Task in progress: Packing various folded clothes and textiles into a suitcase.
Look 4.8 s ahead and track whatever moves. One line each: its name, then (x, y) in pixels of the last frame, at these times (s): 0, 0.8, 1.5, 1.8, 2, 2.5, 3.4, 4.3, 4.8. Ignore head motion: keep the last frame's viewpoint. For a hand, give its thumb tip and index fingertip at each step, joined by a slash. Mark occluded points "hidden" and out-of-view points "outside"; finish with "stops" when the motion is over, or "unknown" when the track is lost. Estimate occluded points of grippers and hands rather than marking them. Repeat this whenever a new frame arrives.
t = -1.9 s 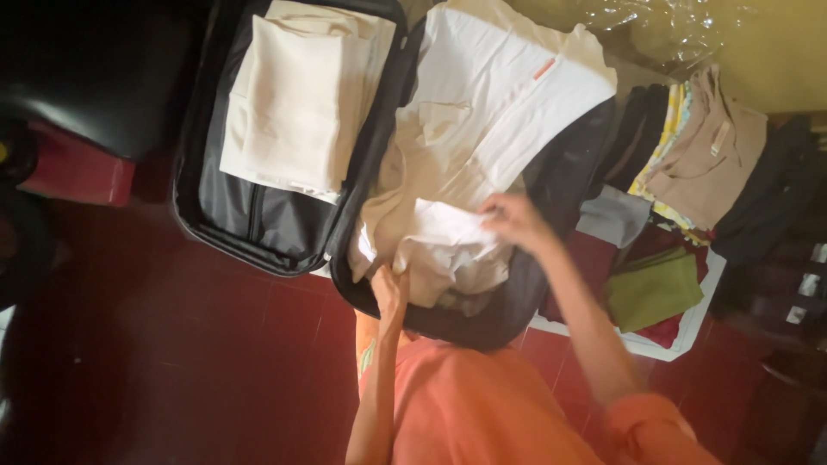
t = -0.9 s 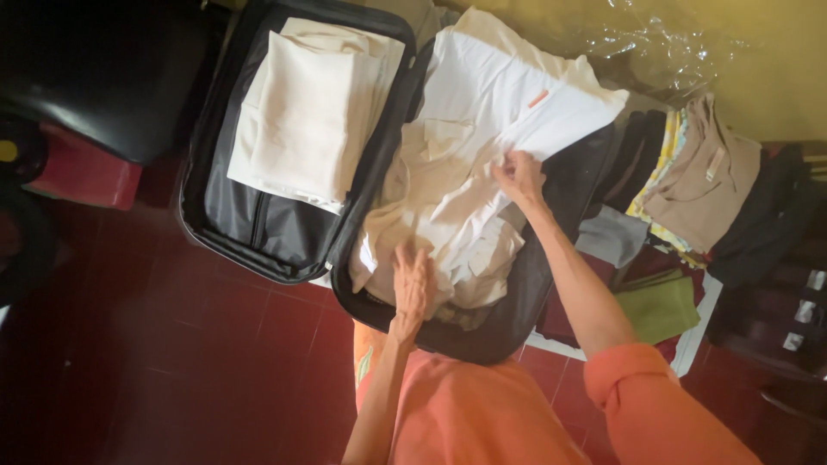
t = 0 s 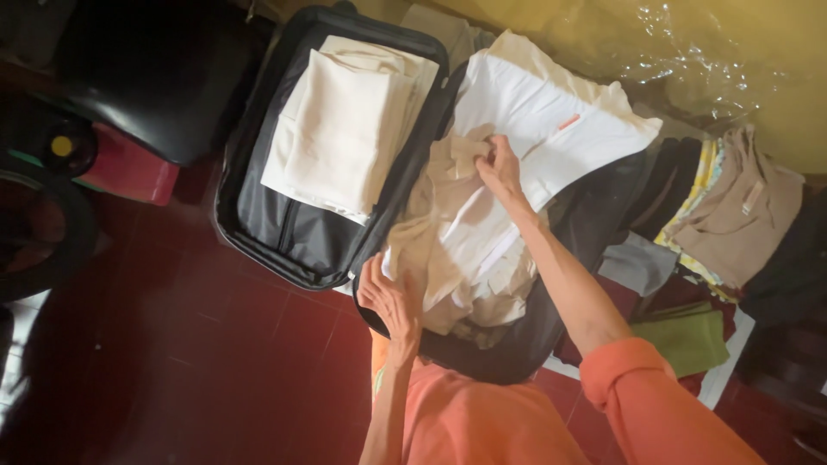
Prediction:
white long-sleeved shirt with orange label: (501, 191) (490, 182) (510, 160) (520, 164) (530, 164) (541, 170) (521, 170) (509, 187) (515, 193)
left hand: (406, 273)/(380, 254) (394, 264)/(382, 252) (470, 147)/(461, 117) (463, 154)/(465, 142) (475, 171)/(479, 163) (484, 207)/(501, 185) (404, 259)/(393, 230) (378, 303)/(393, 277) (424, 278)/(423, 262)
right hand: (479, 155)/(489, 139) (463, 74)/(460, 60) (494, 40)/(494, 28) (536, 32)/(525, 31) (576, 49)/(569, 39) (610, 89)/(612, 71) (454, 173)/(452, 170) (507, 169)/(509, 161) (560, 120)/(565, 116)

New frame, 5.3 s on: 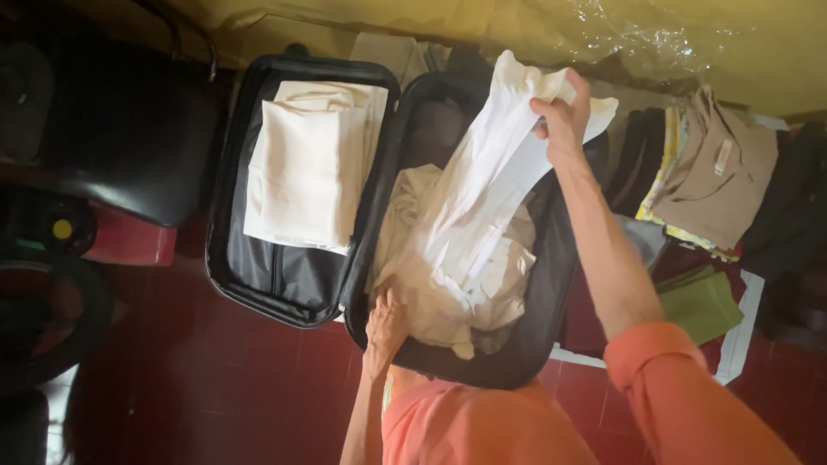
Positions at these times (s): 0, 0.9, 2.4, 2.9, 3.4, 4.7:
white long-sleeved shirt with orange label: (481, 196) (477, 212) (477, 214) (473, 212) (480, 203) (473, 220)
left hand: (404, 303)/(391, 281) (385, 309)/(394, 302) (398, 321)/(400, 308) (395, 308)/(397, 304) (393, 266)/(386, 263) (389, 331)/(386, 307)
right hand: (536, 101)/(561, 76) (461, 330)/(464, 321) (478, 253)/(486, 236) (503, 209)/(501, 192) (464, 241)/(456, 228) (465, 218)/(462, 194)

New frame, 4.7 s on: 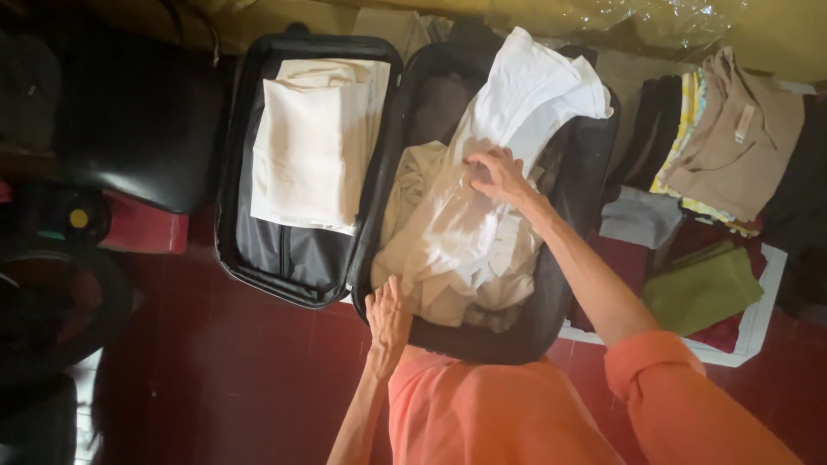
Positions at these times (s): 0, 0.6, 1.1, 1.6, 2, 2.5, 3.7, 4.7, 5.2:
white long-sleeved shirt with orange label: (481, 187) (490, 195) (494, 189) (520, 158) (528, 147) (536, 142) (491, 208) (474, 213) (475, 224)
left hand: (398, 302)/(395, 278) (449, 209)/(456, 196) (480, 128)/(481, 102) (535, 98)/(529, 83) (548, 74)/(548, 65) (540, 39)/(548, 33) (454, 186)/(470, 173) (445, 180)/(443, 184) (435, 216)/(443, 210)
right hand: (473, 185)/(469, 161) (532, 149)/(545, 140) (551, 105)/(565, 99) (596, 36)/(615, 5) (587, 97)/(588, 91) (591, 83)/(588, 75) (508, 208)/(517, 182) (473, 212)/(481, 181) (468, 216)/(474, 186)

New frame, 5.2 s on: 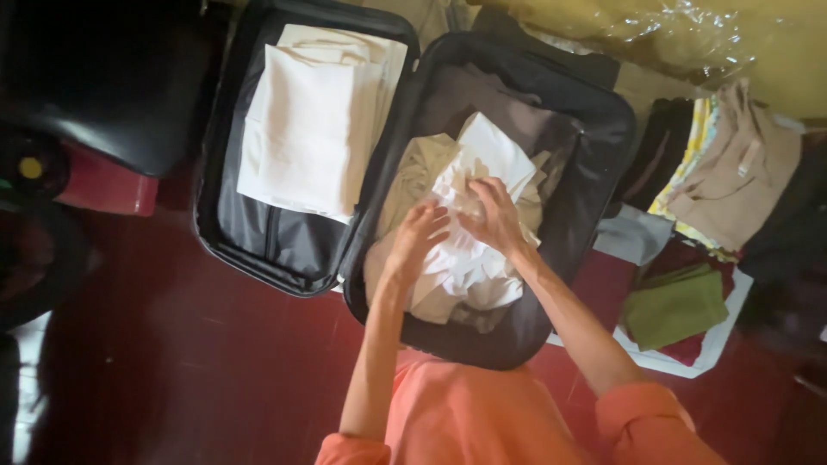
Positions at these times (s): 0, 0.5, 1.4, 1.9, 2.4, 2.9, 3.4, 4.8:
white long-sleeved shirt with orange label: (468, 222) (482, 216) (494, 198) (490, 193) (446, 250) (433, 254) (446, 263) (469, 225)
left hand: (428, 209)/(436, 204) (448, 205)/(456, 200) (501, 162)/(492, 157) (496, 205)/(483, 190) (383, 286)/(403, 266) (407, 291)/(397, 282) (412, 286)/(408, 282) (434, 197)/(418, 188)
right hand: (461, 213)/(473, 183) (492, 183)/(484, 164) (517, 174)/(515, 149) (523, 149)/(536, 137) (426, 299)/(422, 289) (465, 220)/(467, 208) (451, 263)/(449, 238) (507, 179)/(511, 170)

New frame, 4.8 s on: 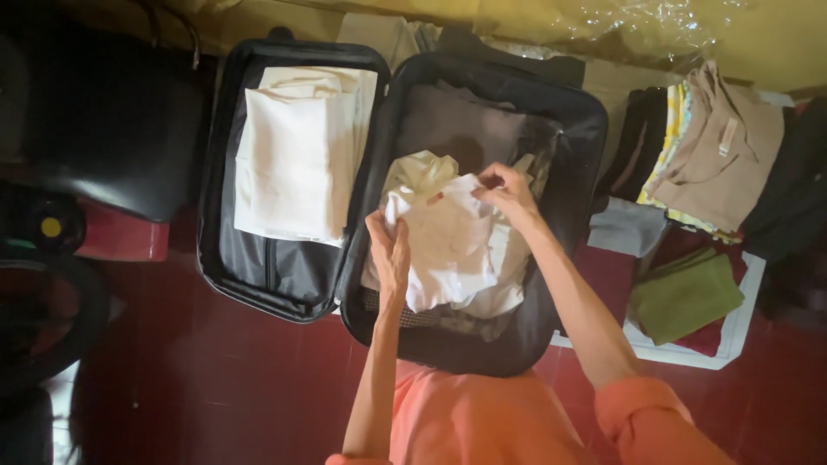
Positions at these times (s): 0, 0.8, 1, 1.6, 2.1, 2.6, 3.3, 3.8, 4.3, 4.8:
white long-sleeved shirt with orange label: (442, 243) (441, 244) (437, 244) (433, 239) (429, 234) (432, 243) (440, 252) (426, 241) (435, 273) (439, 294)
left hand: (401, 221)/(386, 214) (443, 218)/(435, 212) (439, 215)/(433, 210) (422, 192)/(414, 171) (401, 241)/(373, 239) (407, 249)/(411, 230) (421, 272)/(416, 232) (384, 219)/(394, 203) (440, 311)/(433, 291) (429, 303)/(436, 290)
right hand: (475, 193)/(478, 183) (460, 160)/(464, 161) (464, 175)/(465, 175) (447, 231)/(454, 199) (452, 233)/(453, 215) (467, 239)/(461, 216) (468, 258)/(463, 230) (446, 237)/(440, 203) (461, 310)/(457, 275) (468, 288)/(465, 267)

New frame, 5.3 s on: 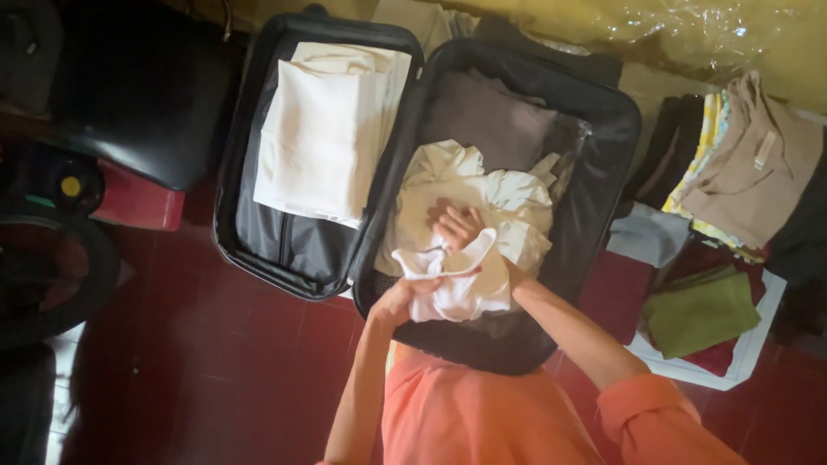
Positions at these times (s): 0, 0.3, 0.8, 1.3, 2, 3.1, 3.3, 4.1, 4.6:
white long-sleeved shirt with orange label: (455, 278) (457, 240) (457, 191) (455, 189) (458, 192) (453, 210) (444, 241) (340, 130) (341, 127)
left hand: (439, 281)/(456, 270) (448, 251)/(457, 240) (444, 158)/(432, 147) (429, 253)/(408, 247) (426, 250)/(437, 247) (440, 253)/(440, 234) (419, 280)/(420, 269) (359, 193)/(341, 160) (376, 197)/(360, 167)
right hand: (443, 248)/(435, 222) (459, 164)/(445, 148) (521, 159)/(486, 163) (478, 168)/(482, 154) (518, 220)/(491, 213) (522, 232)/(474, 219) (518, 196)/(471, 190) (382, 127)/(387, 106) (318, 113)/(312, 95)

